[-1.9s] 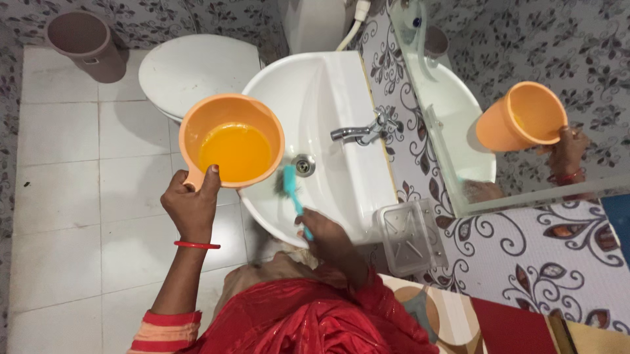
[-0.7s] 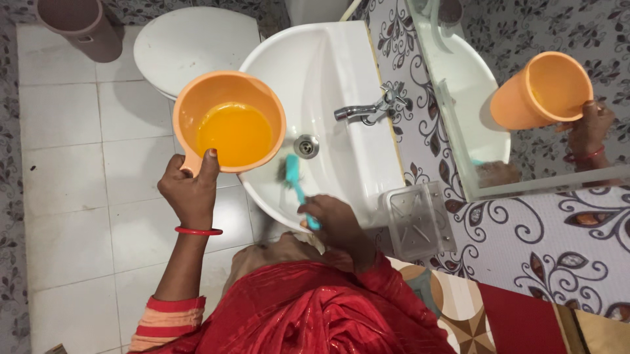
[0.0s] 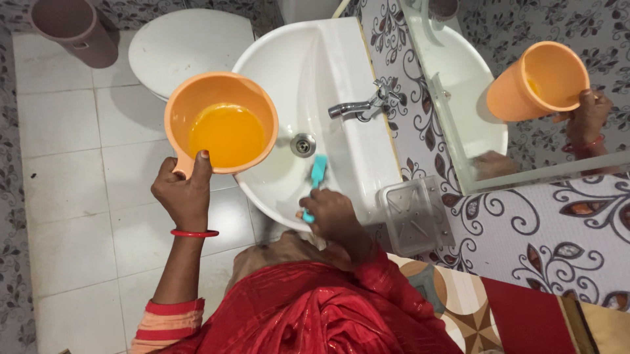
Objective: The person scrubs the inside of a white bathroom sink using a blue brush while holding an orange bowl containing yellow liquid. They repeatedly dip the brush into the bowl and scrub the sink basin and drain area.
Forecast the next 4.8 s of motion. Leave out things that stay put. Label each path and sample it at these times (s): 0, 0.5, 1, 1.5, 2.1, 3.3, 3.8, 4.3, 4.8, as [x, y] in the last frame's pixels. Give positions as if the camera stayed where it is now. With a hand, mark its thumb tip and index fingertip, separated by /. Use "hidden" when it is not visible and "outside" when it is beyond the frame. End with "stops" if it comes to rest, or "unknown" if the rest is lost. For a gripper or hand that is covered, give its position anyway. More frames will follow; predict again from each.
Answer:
turquoise scrub brush: [315, 187] [302, 196] [305, 165] [296, 168] [282, 175] [317, 180] [317, 172] [313, 185] [304, 201]
right hand: [298, 216]/[303, 208] [295, 217]/[296, 208] [300, 203]/[299, 193] [290, 204]/[289, 192] [287, 208]/[283, 196] [305, 212]/[310, 203] [308, 210]/[312, 204] [311, 218]/[314, 210] [303, 228]/[302, 213]

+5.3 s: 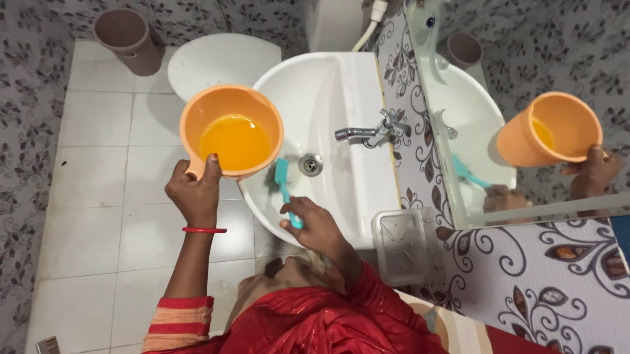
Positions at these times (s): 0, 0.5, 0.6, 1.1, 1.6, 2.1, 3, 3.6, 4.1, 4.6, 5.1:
turquoise scrub brush: [286, 194] [302, 166] [309, 162] [314, 191] [318, 202] [311, 187] [297, 194] [304, 195] [316, 187] [315, 197] [322, 201]
right hand: [282, 219]/[283, 206] [287, 207]/[290, 194] [293, 205]/[295, 191] [294, 223]/[300, 213] [293, 226]/[303, 220] [307, 226]/[311, 219] [292, 231]/[293, 218] [303, 230]/[303, 220] [300, 229]/[309, 215] stops

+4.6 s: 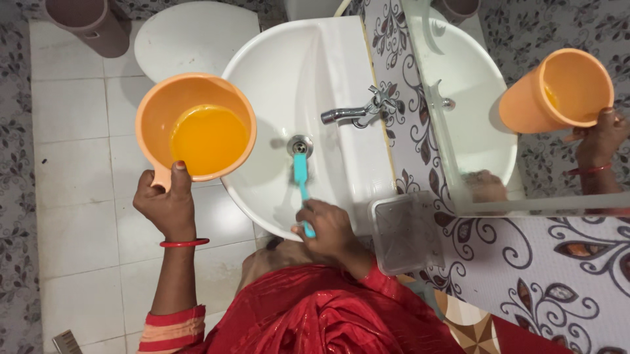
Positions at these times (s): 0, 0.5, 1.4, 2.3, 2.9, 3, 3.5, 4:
orange plastic mug: [196, 127] [201, 123] [200, 128] [197, 133] [199, 133] [199, 135] stops
turquoise scrub brush: [303, 193] [312, 194] [298, 170] [287, 197] [290, 183] [280, 200] [300, 190] [289, 195]
left hand: [180, 161]/[174, 183] [182, 157]/[178, 173] [184, 161]/[169, 193] [179, 165]/[174, 191] [182, 166]/[176, 189] [182, 165]/[175, 190] [184, 170]/[178, 190] [190, 168]/[180, 193]
right hand: [293, 227]/[299, 217] [295, 224]/[299, 215] [288, 212]/[294, 200] [281, 226]/[283, 217] [281, 225]/[285, 210] [277, 235]/[281, 220] [284, 225]/[293, 210] [278, 233]/[281, 217]

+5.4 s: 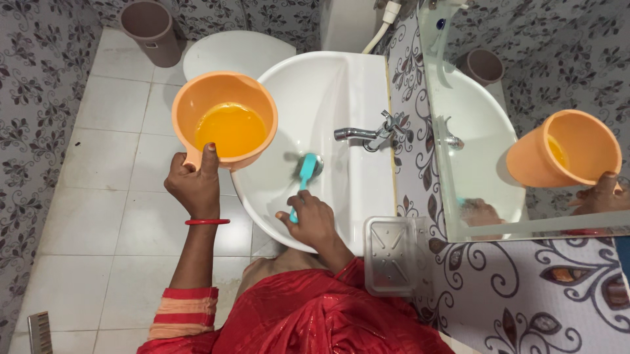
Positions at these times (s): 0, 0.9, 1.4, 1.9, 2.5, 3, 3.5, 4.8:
orange plastic mug: [224, 119] [219, 112] [221, 109] [219, 110] [218, 110] [215, 111] stops
turquoise scrub brush: [303, 185] [293, 185] [290, 177] [298, 174] [290, 175] [291, 178] [283, 192] [294, 176]
left hand: [212, 143]/[199, 170] [203, 139]/[192, 162] [200, 135]/[192, 150] [196, 134]/[187, 153] [196, 135]/[182, 158] [193, 136]/[184, 153] stops
right hand: [279, 216]/[292, 205] [278, 210]/[285, 199] [281, 196]/[289, 189] [276, 203]/[288, 193] [275, 201]/[286, 194] [268, 209]/[279, 197] [267, 217]/[275, 208] [272, 209]/[281, 198]

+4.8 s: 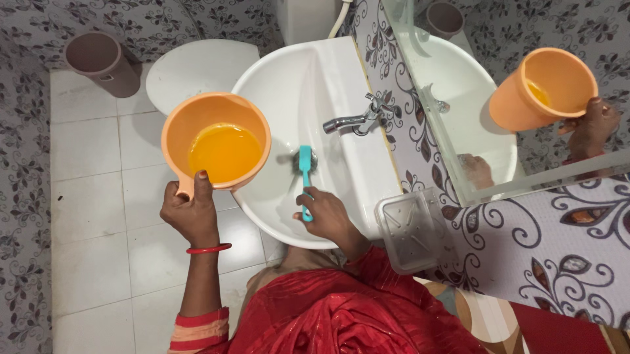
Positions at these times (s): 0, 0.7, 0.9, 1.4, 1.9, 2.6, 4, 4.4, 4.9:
turquoise scrub brush: [306, 181] [309, 184] [305, 193] [303, 197] [306, 180] [304, 193] [306, 195] [304, 193] [305, 189]
right hand: [294, 218]/[300, 205] [299, 214]/[304, 205] [297, 226]/[299, 215] [291, 233]/[300, 215] [301, 214]/[308, 204] [296, 228]/[302, 211] [290, 238]/[300, 216] [292, 237]/[299, 216] [291, 222]/[300, 206]

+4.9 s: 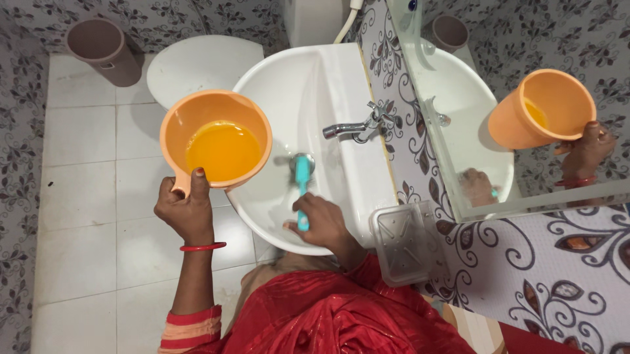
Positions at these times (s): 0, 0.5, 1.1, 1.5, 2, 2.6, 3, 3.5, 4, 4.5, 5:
right hand: [286, 224]/[296, 209] [287, 224]/[297, 206] [291, 218]/[301, 205] [294, 213]/[301, 199] [294, 216]/[298, 203] [290, 223]/[295, 213] [289, 218]/[299, 203] [290, 219]/[298, 207] [286, 223]/[298, 218] [287, 221]/[296, 209] [289, 230]/[292, 207]

